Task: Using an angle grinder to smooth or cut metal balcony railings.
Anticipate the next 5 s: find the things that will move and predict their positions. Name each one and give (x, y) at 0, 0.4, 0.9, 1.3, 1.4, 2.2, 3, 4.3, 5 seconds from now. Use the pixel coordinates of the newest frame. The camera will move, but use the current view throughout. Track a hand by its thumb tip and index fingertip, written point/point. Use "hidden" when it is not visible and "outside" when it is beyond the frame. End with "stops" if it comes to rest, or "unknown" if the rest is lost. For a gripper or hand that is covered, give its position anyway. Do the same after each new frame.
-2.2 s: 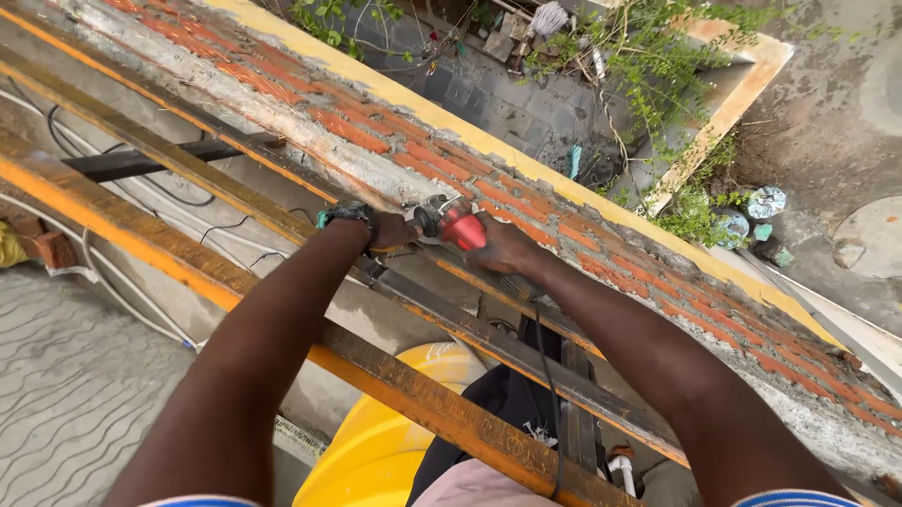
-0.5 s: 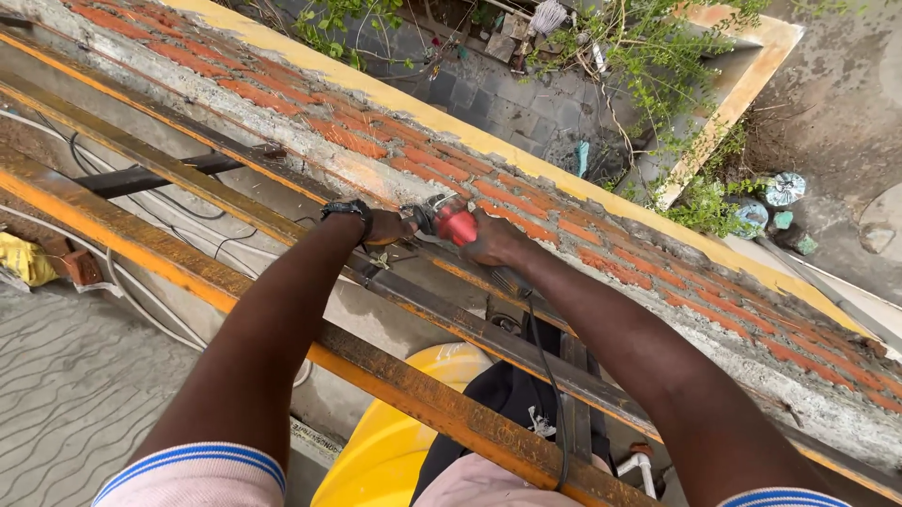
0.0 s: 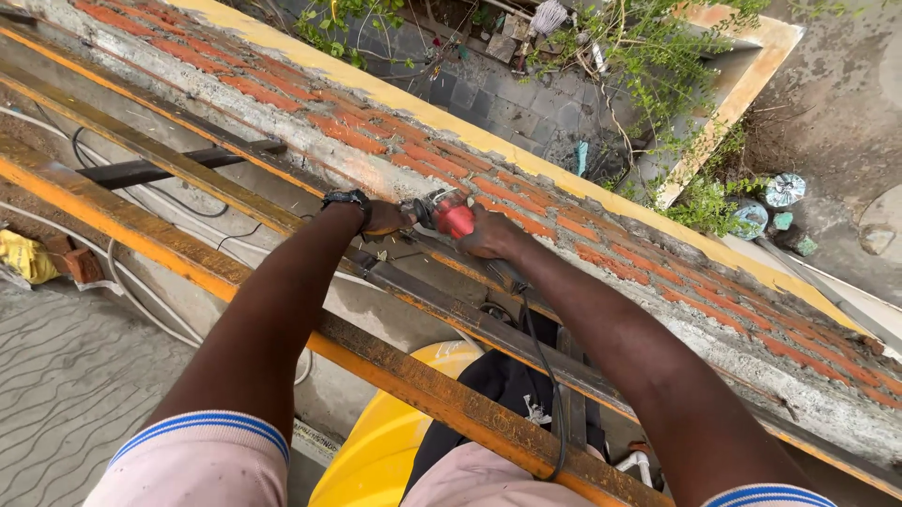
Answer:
red and silver angle grinder: (450, 217) (452, 221) (449, 224) (454, 241) (431, 253) (447, 288) (188, 500) (111, 208) (114, 194)
left hand: (416, 222)/(396, 229) (413, 222)/(396, 223) (412, 226)/(391, 221) (407, 249)/(380, 253) (385, 261)/(356, 271) (392, 357)/(369, 319) outside (34, 203)/(39, 188) (28, 193)/(35, 176)
right hand: (458, 251)/(472, 216) (459, 258)/(469, 222) (458, 261)/(467, 231) (468, 279)/(469, 233) (452, 292)/(451, 247) (469, 352)/(480, 258) outside/(242, 484) (105, 211)/(136, 203) (113, 197)/(138, 191)

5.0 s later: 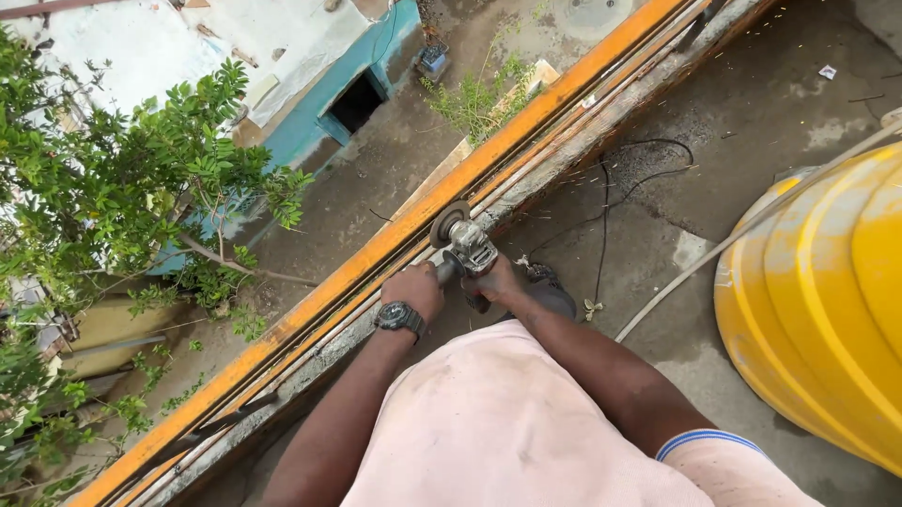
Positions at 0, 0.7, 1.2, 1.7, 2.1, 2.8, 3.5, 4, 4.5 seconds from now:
right hand: (464, 286)/(470, 267) (455, 287)/(463, 254) (467, 280)/(472, 253) (468, 282)/(475, 250) (469, 281)/(474, 249) (473, 278)/(477, 255) (474, 275)/(479, 251) stops

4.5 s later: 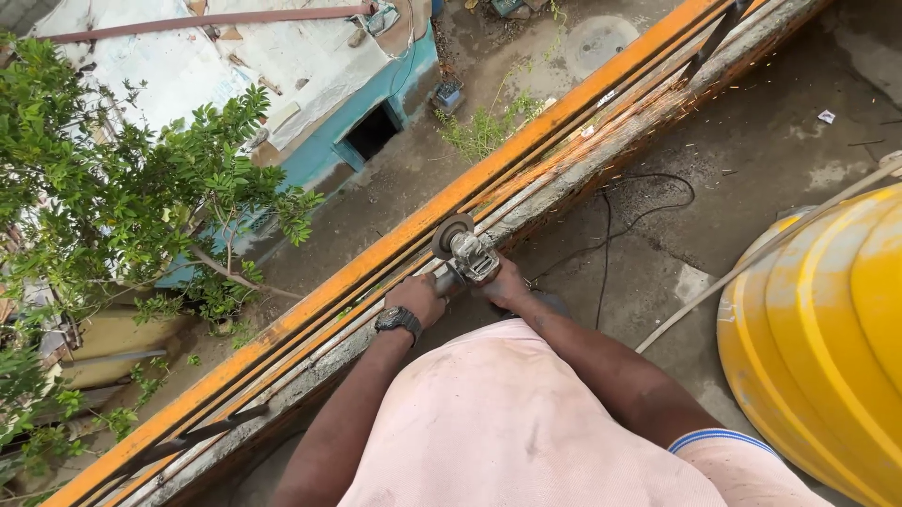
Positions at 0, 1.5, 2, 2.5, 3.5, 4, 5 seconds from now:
red and silver angle grinder: (472, 258) (470, 261) (473, 257) (477, 254) (368, 438) outside outside
left hand: (443, 300)/(432, 290) (444, 301)/(431, 291) (446, 300)/(433, 289) (451, 297)/(437, 288) (394, 490)/(384, 490) outside outside
right hand: (470, 291)/(476, 261) (470, 292)/(475, 259) (471, 290)/(476, 260) (474, 289)/(478, 262) (405, 436)/(380, 421) outside outside

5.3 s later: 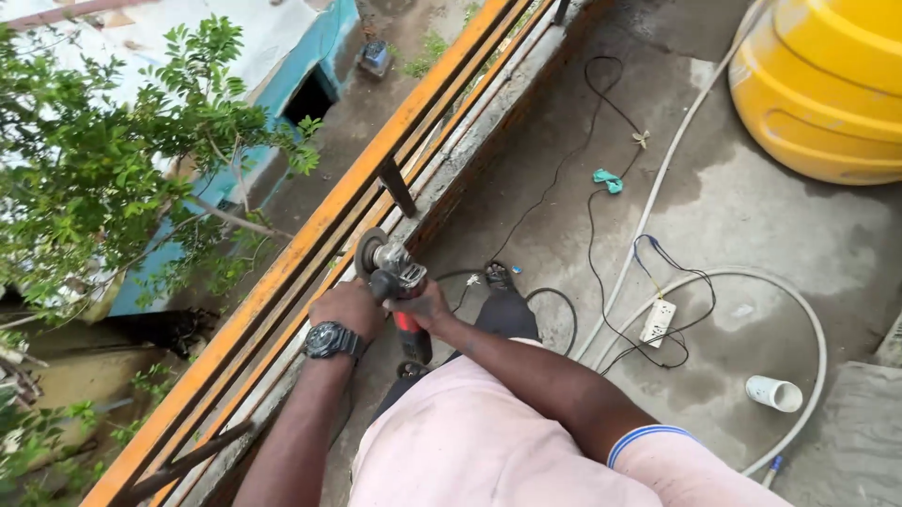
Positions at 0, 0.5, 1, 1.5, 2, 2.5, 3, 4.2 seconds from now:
red and silver angle grinder: (399, 276) (424, 219) (417, 206) (415, 208) (409, 217) (409, 209) (411, 207) (411, 216)
left hand: (382, 307)/(365, 301) (406, 254)/(392, 249) (394, 234)/(388, 234) (392, 228)/(386, 231) (386, 238)/(382, 241) (394, 235)/(385, 235) (397, 233)/(387, 232) (398, 243)/(384, 241)
right hand: (389, 304)/(391, 283) (416, 250)/(417, 230) (409, 239)/(410, 220) (406, 239)/(406, 219) (403, 248)/(401, 228) (403, 245)/(402, 225) (405, 242)/(404, 220) (405, 249)/(404, 227)

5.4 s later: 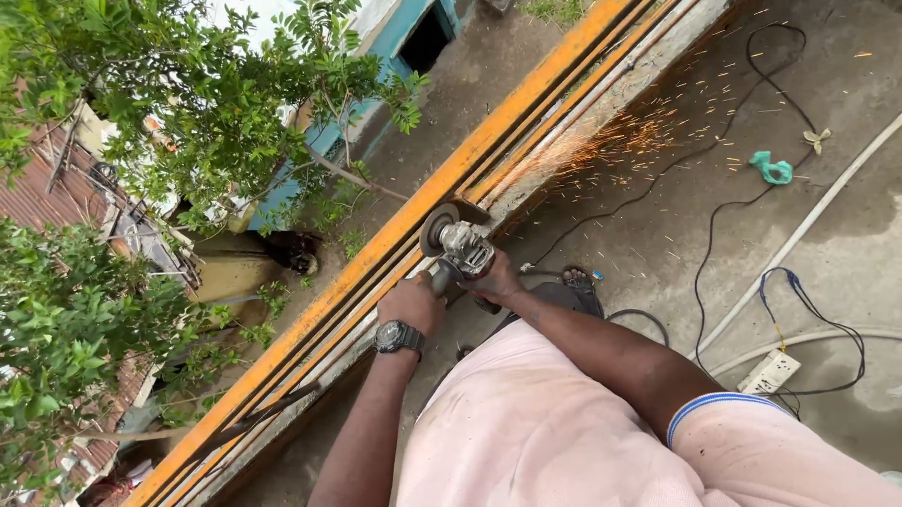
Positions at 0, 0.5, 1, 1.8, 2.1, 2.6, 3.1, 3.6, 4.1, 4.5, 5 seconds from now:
red and silver angle grinder: (464, 249) (464, 249) (468, 245) (468, 241) (466, 243) (470, 239) (469, 260) (411, 380) outside (227, 501) (221, 483)
left hand: (437, 299)/(426, 292) (445, 299)/(429, 287) (446, 293)/(429, 285) (450, 287)/(433, 279) (449, 289)/(434, 280) (459, 288)/(439, 281) (466, 307)/(445, 299) (431, 431)/(417, 435) outside outside outside
right hand: (458, 287)/(463, 254) (460, 282)/(464, 246) (460, 277)/(465, 244) (461, 273)/(469, 239) (461, 274)/(469, 240) (466, 271)/(470, 245) (477, 294)/(476, 261) (439, 397)/(421, 371) outside outside/(247, 493) (222, 496)/(231, 472)

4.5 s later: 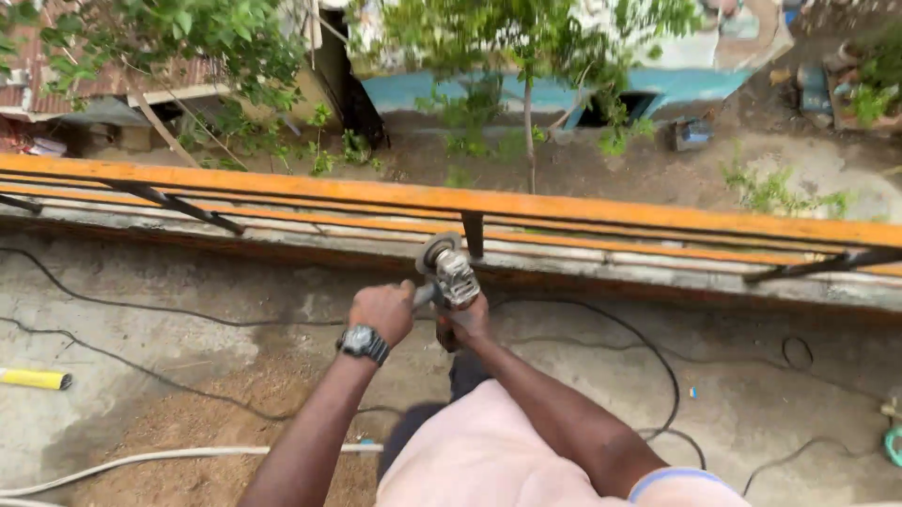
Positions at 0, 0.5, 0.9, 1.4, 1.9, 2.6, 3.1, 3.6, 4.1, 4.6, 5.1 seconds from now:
red and silver angle grinder: (454, 277) (456, 258) (443, 256) (446, 254) (449, 252) (452, 253) (440, 255) (440, 254) (420, 244) (438, 260) (448, 257)
left hand: (406, 302)/(403, 298) (418, 255)/(418, 254) (406, 250)/(406, 249) (406, 255)/(404, 257) (403, 258)/(401, 254) (409, 255)/(408, 253) (400, 260)/(398, 257) (394, 258)/(391, 248) (383, 260)/(376, 244) (394, 274)/(385, 254) (405, 269)/(400, 251)
right hand: (431, 311)/(447, 286) (428, 268)/(443, 257) (417, 267)/(435, 255) (417, 273)/(441, 254) (419, 269)/(441, 251) (421, 269)/(443, 251) (413, 276)/(436, 253) (411, 269)/(430, 257) (399, 269)/(418, 254) (417, 278)/(445, 264) (423, 278)/(450, 257)

